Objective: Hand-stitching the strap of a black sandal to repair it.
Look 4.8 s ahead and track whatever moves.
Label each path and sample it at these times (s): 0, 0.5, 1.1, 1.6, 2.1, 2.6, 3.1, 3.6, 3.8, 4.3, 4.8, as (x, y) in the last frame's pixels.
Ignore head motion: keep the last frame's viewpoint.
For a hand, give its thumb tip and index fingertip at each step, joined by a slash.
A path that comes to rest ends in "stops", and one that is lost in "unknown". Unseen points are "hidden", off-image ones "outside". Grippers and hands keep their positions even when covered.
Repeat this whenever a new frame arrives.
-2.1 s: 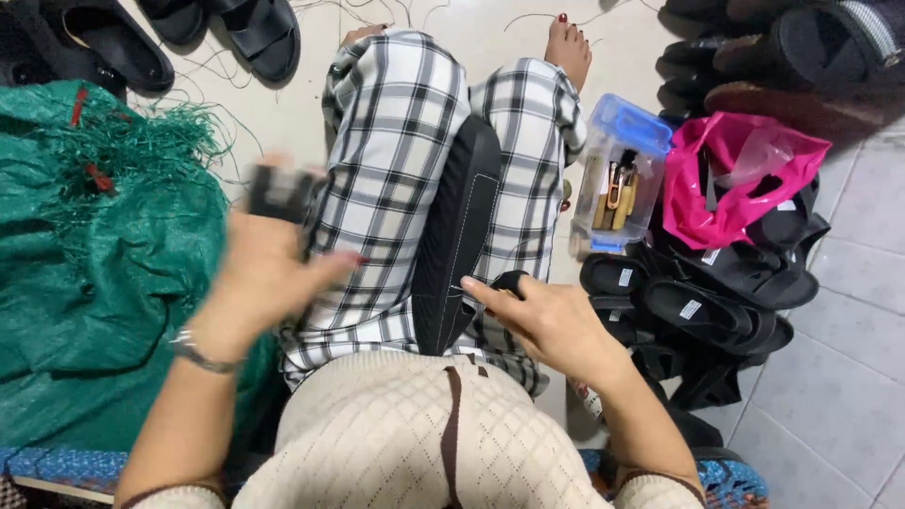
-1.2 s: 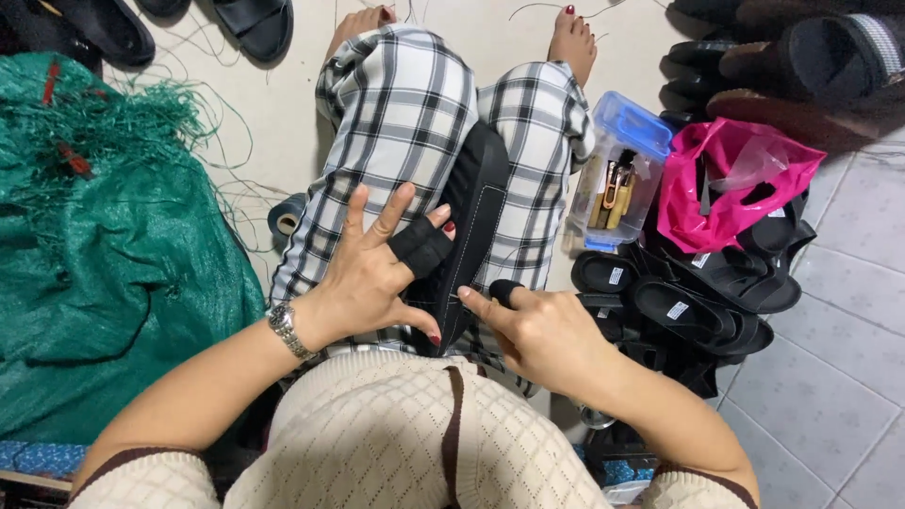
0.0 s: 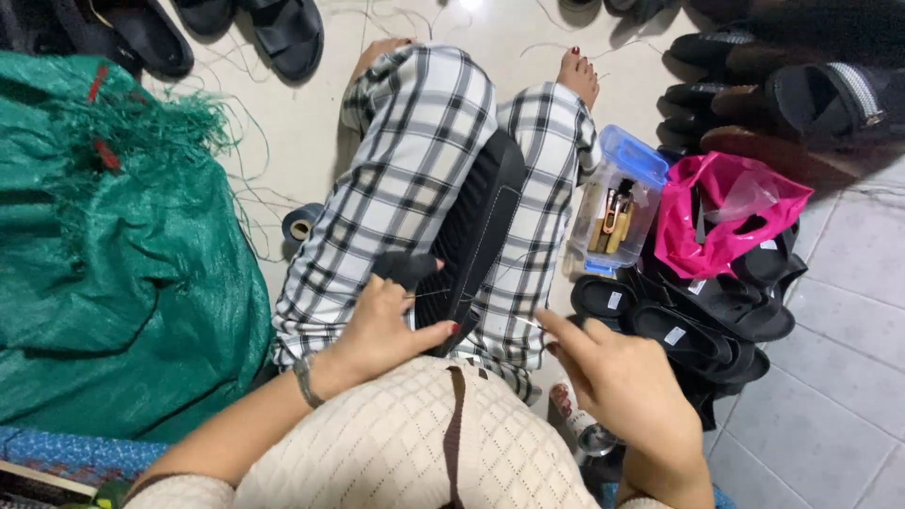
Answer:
wooden-handled stitching awl: (552, 331) (537, 331) (676, 275) (540, 325) (533, 264) (513, 292) (512, 286) (493, 287) (487, 286) (499, 305) (535, 324)
thin stitching thread: (441, 293) (472, 300) (461, 291) (468, 301) (462, 296) (438, 288) (438, 283) (430, 284) (440, 279) (448, 285) (468, 294)
left hand: (450, 329)/(434, 273) (456, 335)/(437, 248) (295, 236)/(274, 242) (418, 344)/(423, 340) (417, 347)/(366, 361) (403, 291)/(401, 183) (435, 320)/(456, 219) (443, 303)/(430, 238) (417, 324)/(434, 279) (452, 327)/(431, 289) (464, 339)/(445, 245)
right hand: (560, 353)/(535, 314) (514, 347)/(512, 348) (665, 258)/(665, 250) (502, 326)/(503, 331) (503, 250)/(504, 254) (506, 310)/(481, 278) (519, 309)/(481, 272) (483, 300)/(473, 274) (487, 300)/(490, 288) (510, 312)/(491, 292) (501, 345)/(505, 346)

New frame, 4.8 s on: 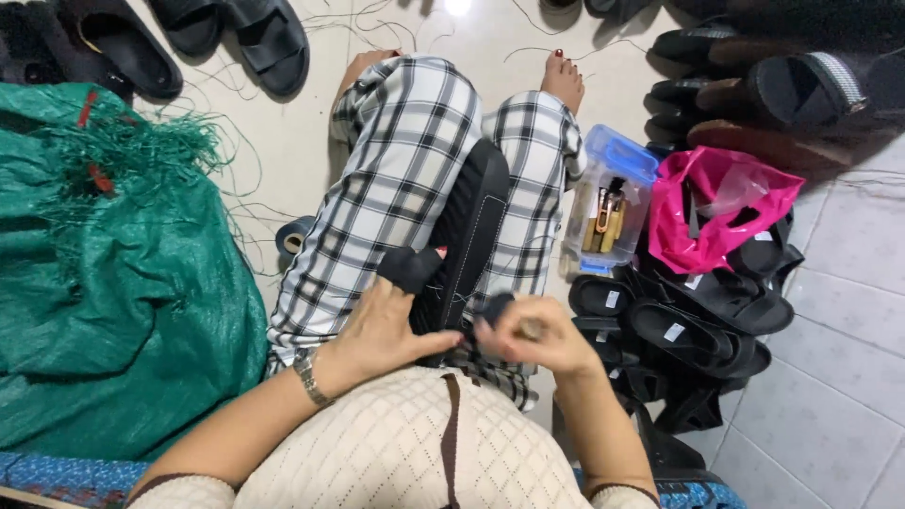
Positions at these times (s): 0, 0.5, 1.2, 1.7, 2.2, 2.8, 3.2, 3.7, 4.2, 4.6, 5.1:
wooden-handled stitching awl: (530, 329) (533, 316) (702, 290) (543, 299) (586, 249) (536, 221) (558, 220) (593, 229) (516, 283) (513, 280) (492, 281)
thin stitching thread: (464, 301) (465, 300) (454, 290) (463, 304) (463, 287) (459, 284) (455, 281) (451, 278) (438, 282) stops
left hand: (461, 346)/(440, 253) (470, 338)/(437, 253) (261, 237)/(237, 240) (425, 328)/(433, 306) (374, 319)/(353, 341) (305, 217)/(293, 250) (316, 205)/(294, 231) (346, 228)/(338, 177) (436, 322)/(456, 207) (440, 320)/(455, 208) (441, 305)/(434, 230)
right hand: (497, 351)/(501, 352) (492, 336)/(494, 339) (683, 274)/(699, 239) (508, 313)/(509, 317) (549, 241)/(551, 232) (545, 226)/(545, 218) (564, 226)/(565, 209) (589, 230)/(581, 208) (513, 302)/(483, 269) (519, 303)/(480, 267) (484, 290)/(473, 267)

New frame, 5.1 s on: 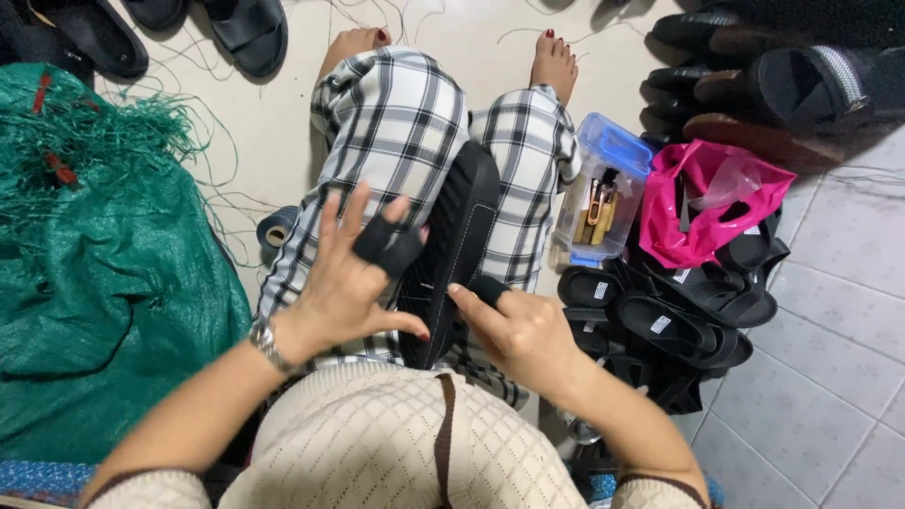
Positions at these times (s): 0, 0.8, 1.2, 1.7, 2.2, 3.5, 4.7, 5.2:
wooden-handled stitching awl: (478, 300) (544, 350) (523, 325) (481, 327) (508, 321) (511, 303) (474, 296) (525, 334)
thin stitching thread: (416, 297) (441, 298) (456, 311) (457, 300) (458, 299) (430, 299) (430, 286) (459, 294)
left hand: (426, 321)/(418, 244) (435, 335)/(414, 285) (445, 349)/(431, 261) (424, 308)/(422, 294) (419, 321)/(372, 322) (419, 328)/(419, 214) (421, 307)/(422, 286) (440, 336)/(411, 273)
right hand: (470, 309)/(458, 286) (531, 353)/(506, 317) (481, 342)/(482, 341) (492, 309)/(486, 297) (490, 312)/(495, 284) (502, 312)/(473, 289) (478, 302)/(478, 295) (495, 334)/(494, 302)

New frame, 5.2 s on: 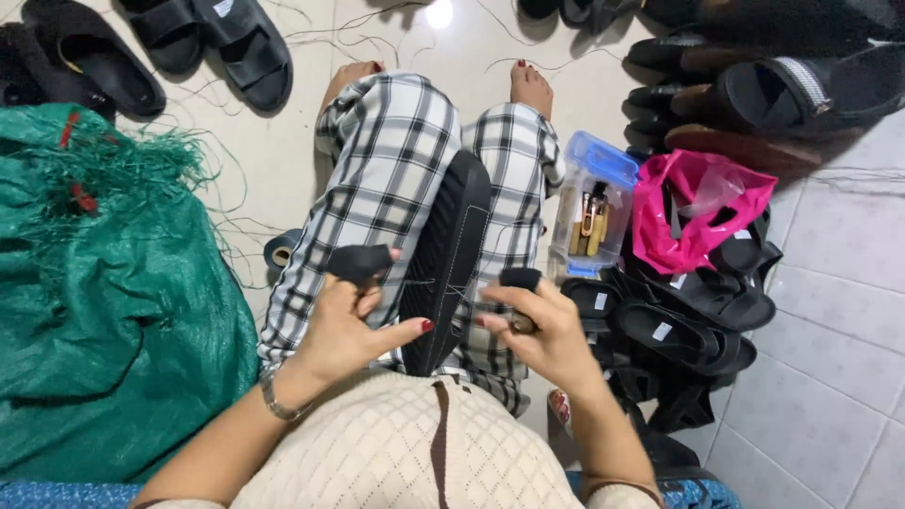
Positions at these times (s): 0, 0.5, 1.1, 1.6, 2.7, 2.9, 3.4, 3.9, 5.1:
wooden-handled stitching awl: (518, 321) (504, 311) (519, 291) (486, 316) (530, 270) (510, 267) (501, 287) (499, 281) (469, 283)
thin stitching thread: (452, 287) (459, 293) (457, 277) (451, 278) (456, 288) (442, 291) (418, 285) (420, 279) (429, 277)
left hand: (436, 327)/(406, 270) (449, 335)/(428, 263) (363, 264)/(355, 231) (394, 281)/(390, 254) (421, 320)/(377, 328) (382, 364)/(347, 386) (376, 269)/(353, 192) (427, 317)/(436, 210) (405, 295)/(419, 275)
right hand: (489, 324)/(486, 292) (487, 307)/(486, 296) (487, 280)/(499, 263) (493, 298)/(478, 268) (503, 265)/(503, 277) (484, 249)/(485, 260) (491, 299)/(466, 274) (494, 294)/(461, 267) (472, 290)/(471, 282)

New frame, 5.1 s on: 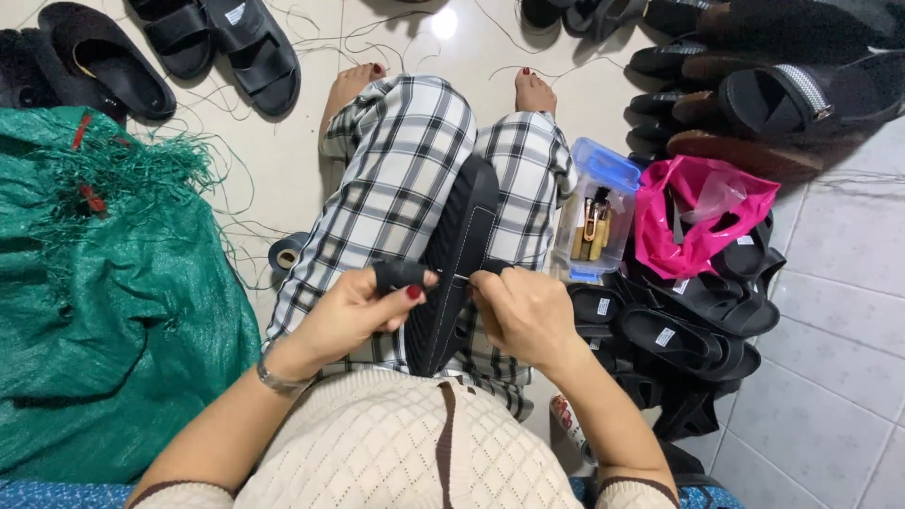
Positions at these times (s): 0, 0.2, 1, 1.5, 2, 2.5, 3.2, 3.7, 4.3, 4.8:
wooden-handled stitching awl: (475, 281) (476, 281) (531, 290) (509, 305) (551, 286) (521, 274) (506, 279) (509, 276) (482, 273) (489, 275)
thin stitching thread: (436, 274) (444, 284) (459, 282) (460, 275) (451, 271) (457, 281) (425, 276) (428, 276) (420, 274) (432, 278)
left hand: (411, 292)/(426, 273) (439, 306)/(435, 281) (454, 319)/(412, 296) (439, 291)/(429, 266) (370, 268)/(342, 298) (424, 296)/(386, 309) (374, 264)/(356, 177) (426, 312)/(442, 204) (433, 309)/(436, 210) (454, 315)/(409, 311)
right hand: (478, 288)/(476, 280) (480, 286)/(474, 278) (500, 310)/(498, 308) (520, 292)/(498, 270) (537, 278)/(542, 249) (486, 268)/(479, 277) (503, 294)/(475, 262) (508, 292)/(473, 263) (485, 280)/(463, 257) (490, 284)/(466, 266)

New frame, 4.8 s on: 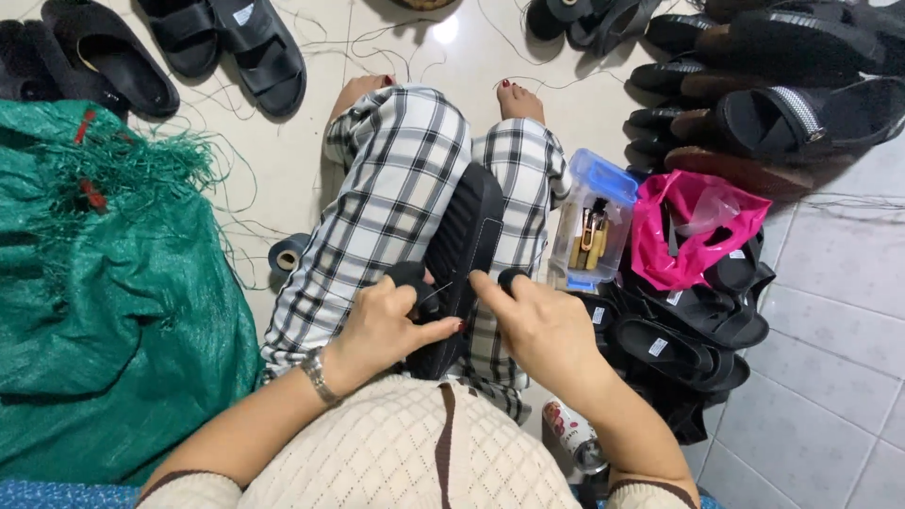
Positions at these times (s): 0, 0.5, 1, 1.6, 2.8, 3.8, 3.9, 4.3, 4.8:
wooden-handled stitching awl: (498, 288) (513, 296) (511, 293) (497, 294) (540, 330) (500, 320) (511, 310) (538, 306) (538, 273)
thin stitching thread: (440, 288) (437, 289) (436, 289) (435, 289) (451, 287) (471, 284) stops
left hand: (460, 327)/(415, 321) (451, 329)/(424, 315) (450, 329)/(425, 313) (451, 330)/(423, 314) (437, 324)/(430, 267) (440, 295)/(440, 283) (410, 289)/(414, 280) (411, 289)/(377, 297) (441, 297)/(396, 306)
right hand: (498, 298)/(476, 279) (517, 308)/(481, 280) (510, 304)/(476, 278) (499, 302)/(468, 273) (525, 331)/(519, 293) (512, 302)/(501, 286) (528, 297)/(520, 280) (521, 293)/(527, 258) (513, 263)/(510, 275)

